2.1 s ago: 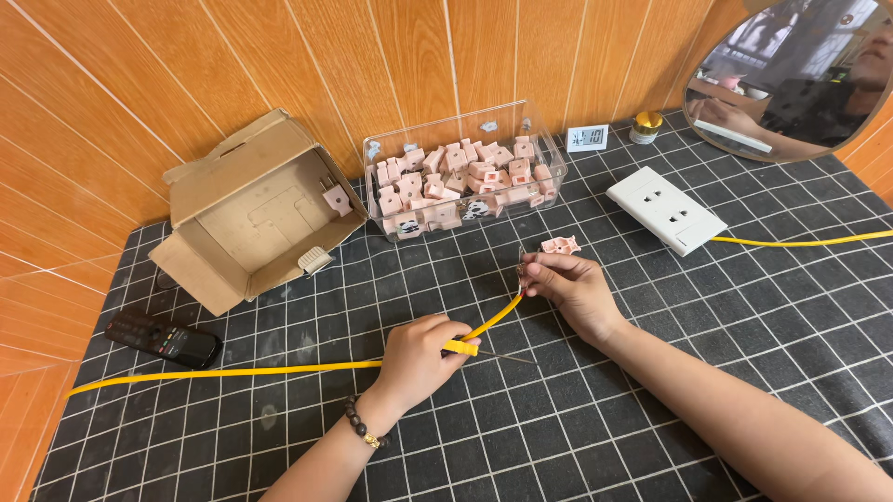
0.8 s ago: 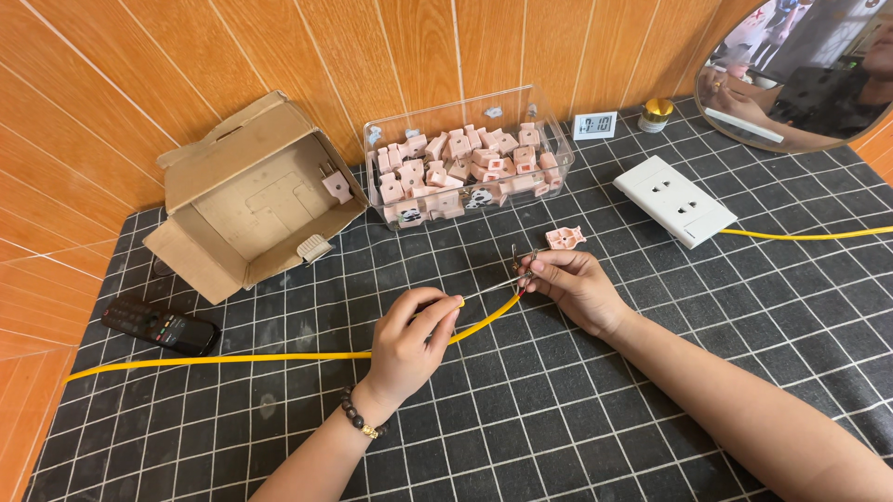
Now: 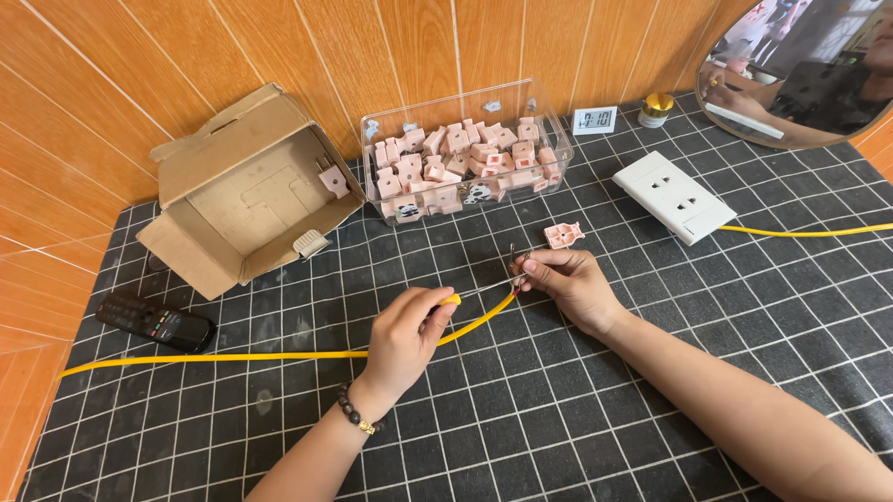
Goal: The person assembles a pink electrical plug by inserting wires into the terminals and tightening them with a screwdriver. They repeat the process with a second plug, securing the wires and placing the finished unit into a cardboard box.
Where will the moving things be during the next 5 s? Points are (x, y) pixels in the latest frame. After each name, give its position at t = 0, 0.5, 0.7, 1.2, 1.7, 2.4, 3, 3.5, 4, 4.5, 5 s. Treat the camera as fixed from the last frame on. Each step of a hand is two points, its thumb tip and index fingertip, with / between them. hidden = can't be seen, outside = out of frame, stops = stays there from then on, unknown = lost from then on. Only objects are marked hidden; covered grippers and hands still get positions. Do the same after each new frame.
yellow-handled screwdriver: (456, 298) (452, 297) (454, 298) (454, 300) (452, 296) (452, 298) (469, 324) (469, 328) (478, 341) (478, 337) (448, 299)
metal plug prong: (512, 259) (512, 261) (512, 263) (512, 263) (516, 264) (516, 264) (510, 262) (504, 258) (507, 297) stops
left hand: (452, 304)/(453, 292) (451, 302)/(451, 292) (450, 303)/(453, 295) (450, 307)/(457, 304) (444, 299)/(449, 286) (449, 300)/(452, 286) (469, 329)/(464, 319) (467, 331)/(463, 321) (471, 340)/(471, 333) (476, 339)/(475, 328) (443, 303)/(446, 293)

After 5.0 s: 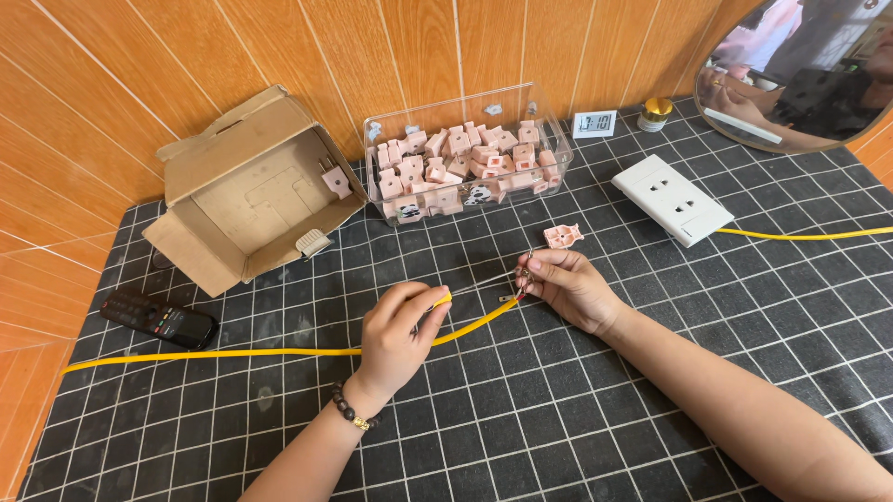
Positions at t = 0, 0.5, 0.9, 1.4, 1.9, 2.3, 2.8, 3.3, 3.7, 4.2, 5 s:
yellow-handled screwdriver: (449, 297) (451, 299) (455, 302) (455, 297) (452, 301) (467, 317) (473, 329) (470, 323) (435, 307) (467, 382) (463, 374)
pink plug base half: (527, 276) (527, 278) (525, 276) (524, 275) (523, 276) (523, 277) (534, 276) (531, 278) (533, 267) (579, 271) (579, 271)
metal plug prong: (529, 264) (527, 263) (525, 261) (524, 260) (523, 261) (524, 261) (531, 272) (529, 278) (518, 302) (501, 335) (495, 330)
left hand: (444, 301)/(447, 291) (446, 303)/(451, 293) (446, 302)/(455, 292) (450, 302)/(452, 281) (444, 296)/(452, 294) (475, 330)/(465, 312) (469, 332)/(469, 321) (466, 326)/(466, 316) (448, 298)/(432, 300) (482, 337)/(496, 323) (481, 333)/(486, 321)
right hand: (530, 260)/(519, 257) (526, 265)/(518, 259) (521, 267)/(517, 266) (523, 264)/(519, 263) (520, 265)/(515, 262) (524, 262)/(516, 257) (533, 255)/(518, 264) (529, 260)/(518, 269) (528, 254)/(518, 253) (492, 330)/(486, 321) (577, 244)/(570, 224)

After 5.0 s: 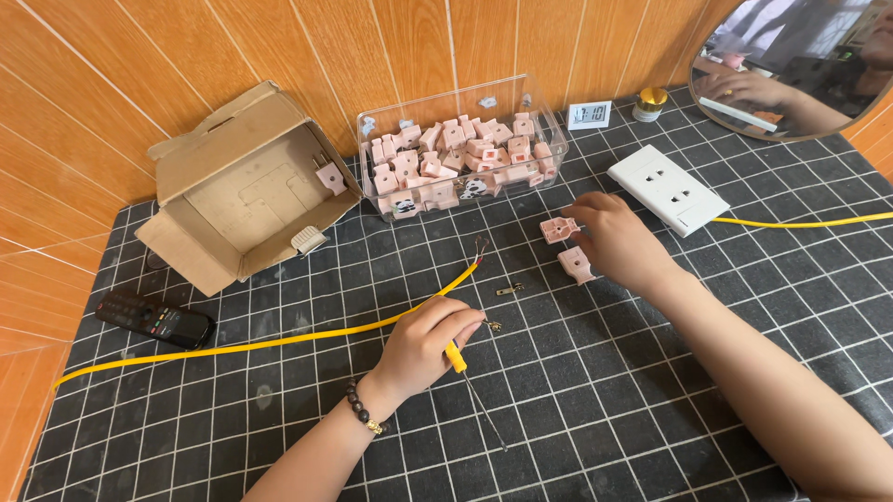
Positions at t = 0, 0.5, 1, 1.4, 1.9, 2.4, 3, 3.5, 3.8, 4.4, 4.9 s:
yellow-handled screwdriver: (462, 370) (460, 371) (456, 377) (464, 385) (467, 385) (467, 384) (467, 382) (446, 317) (422, 288) (452, 278) (481, 313)
yellow cable with stripped end: (282, 340) (282, 340) (282, 340) (282, 340) (282, 340) (282, 340) (282, 340) (282, 340) (267, 335) (256, 335) (256, 335)
pink plug base half: (575, 264) (572, 243) (515, 304) (506, 326) (507, 329) (506, 333) (505, 335) (532, 261) (534, 259) (529, 266) (530, 268)
metal plug prong: (493, 325) (493, 323) (492, 318) (497, 325) (497, 325) (493, 323) (494, 326) (531, 248) (534, 246) (523, 252) (527, 256)
left hand: (479, 328)/(484, 316) (480, 328)/(484, 316) (474, 328)/(482, 318) (481, 336)/(491, 329) (480, 333)/(488, 327) (477, 336)/(487, 328) (476, 337)/(488, 327) (479, 320)/(486, 324) (440, 281)/(438, 267) (461, 299)/(445, 278) (477, 331)/(468, 305)
right hand: (574, 237)/(567, 217) (564, 256)/(572, 233) (512, 322)/(495, 314) (496, 348)/(480, 338) (494, 346)/(478, 339) (492, 341)/(480, 345) (497, 343)/(479, 344) (525, 262)/(512, 251) (527, 258)/(516, 247) (522, 270)/(513, 252) (525, 272)/(510, 264)

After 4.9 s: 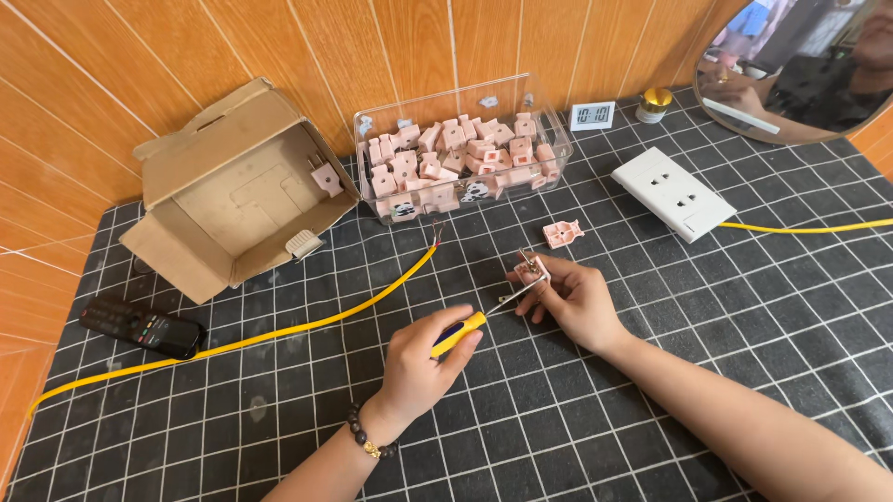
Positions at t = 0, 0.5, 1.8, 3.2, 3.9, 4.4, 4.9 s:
yellow-handled screwdriver: (481, 318) (476, 319) (472, 314) (466, 307) (472, 318) stops
left hand: (478, 337)/(468, 310) (472, 334)/(462, 319) (472, 323)/(469, 317) (463, 314)/(462, 305) (459, 321)/(461, 296) (460, 321)/(464, 298) (471, 325)/(481, 311)
right hand: (526, 276)/(511, 267) (526, 276)/(515, 263) (535, 280)/(532, 249) stops

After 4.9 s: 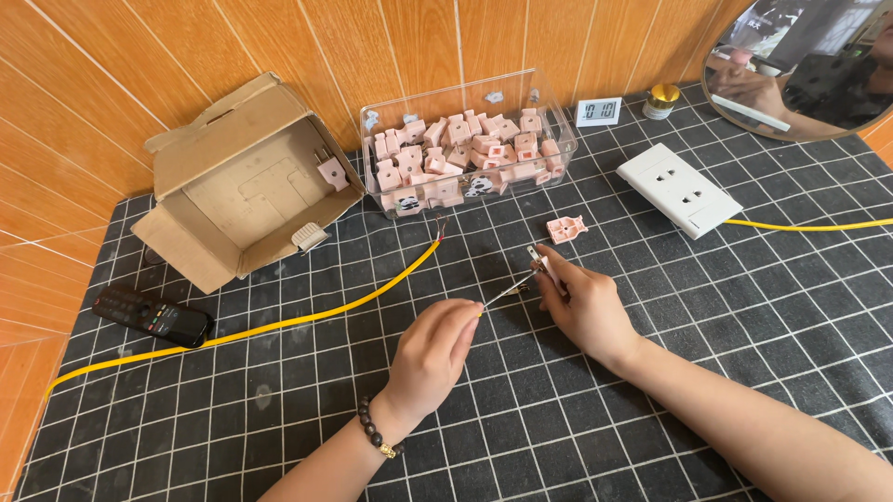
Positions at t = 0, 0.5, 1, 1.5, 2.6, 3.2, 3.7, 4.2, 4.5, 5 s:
yellow-handled screwdriver: (480, 310) (480, 305) (463, 291) (470, 322) (476, 337) (478, 337) (456, 324) (469, 289) (479, 304) (476, 304)
pink plug base half: (546, 269) (547, 267) (542, 268) (527, 293) (512, 323) (514, 325) (520, 311) (549, 259) stops
metal plug prong: (512, 290) (512, 290) (512, 290) (495, 309) (497, 309) (497, 312) (502, 298) (537, 246) stops
metal plug prong: (534, 254) (536, 254) (540, 252) (520, 276) (504, 305) (504, 307) (513, 290) (549, 242) stops
left hand: (475, 318)/(484, 305) (469, 314)/(482, 307) (473, 308)/(463, 285) (491, 320)/(493, 312) (479, 321)/(494, 315) (480, 322)/(494, 315) (470, 310)/(484, 293) (470, 313)/(460, 291) (476, 318)/(472, 303) (469, 315)/(466, 307)
right hand: (542, 279)/(537, 248) (540, 277)/(536, 250) (532, 261)/(522, 268) (514, 293)/(496, 296) (504, 323)/(490, 330) (504, 334)/(494, 339) (512, 317)/(498, 313) (541, 260)/(532, 245) (541, 261)/(534, 244) (536, 267)/(531, 246)

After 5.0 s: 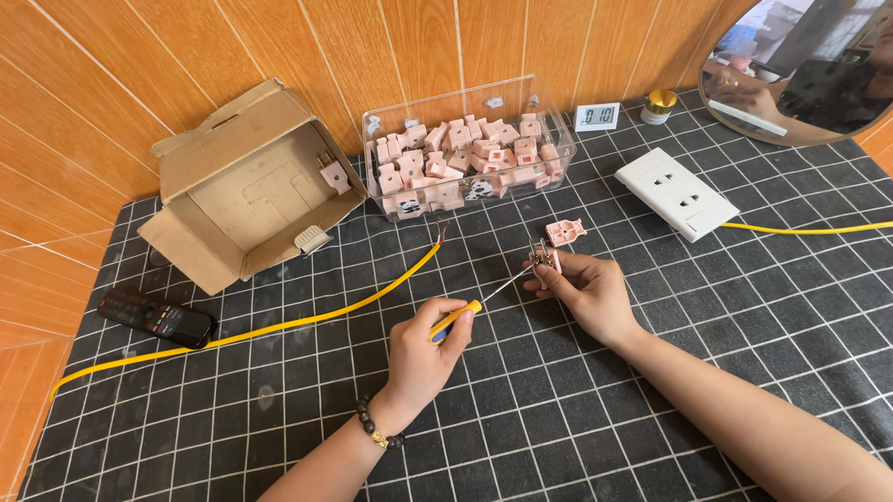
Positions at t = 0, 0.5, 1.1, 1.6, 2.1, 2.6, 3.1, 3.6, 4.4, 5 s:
pink plug base half: (546, 265) (546, 265) (546, 266) (544, 267) (541, 269) (543, 269) (542, 268) (546, 268) (580, 224) (530, 296)
pink plug cover half: (565, 231) (565, 231) (565, 231) (565, 231) (565, 231) (565, 231) (565, 231) (565, 231) (559, 227) (504, 308)
metal plug prong: (534, 252) (534, 256) (532, 255) (531, 255) (528, 256) (528, 255) (528, 255) (532, 255) (570, 208) (517, 273)
metal plug prong: (544, 248) (539, 250) (538, 251) (535, 251) (533, 252) (535, 251) (534, 251) (537, 250) (582, 205) (527, 269)
left hand: (470, 317)/(467, 309) (469, 314)/(474, 304) (470, 313)/(471, 290) (467, 311)/(471, 291) (466, 316)/(463, 295) (468, 317)/(462, 297) (456, 313)/(455, 293) (467, 317)/(471, 307) (466, 317)/(473, 307) (499, 334)/(499, 297)
right hand: (536, 269)/(531, 249) (537, 274)/(537, 249) (536, 274)/(537, 254) (536, 277)/(537, 257) (537, 279)/(532, 260) (539, 279)/(533, 259) (538, 280)/(533, 258) (541, 277)/(537, 260) (577, 217)/(564, 219) (532, 288)/(501, 296)

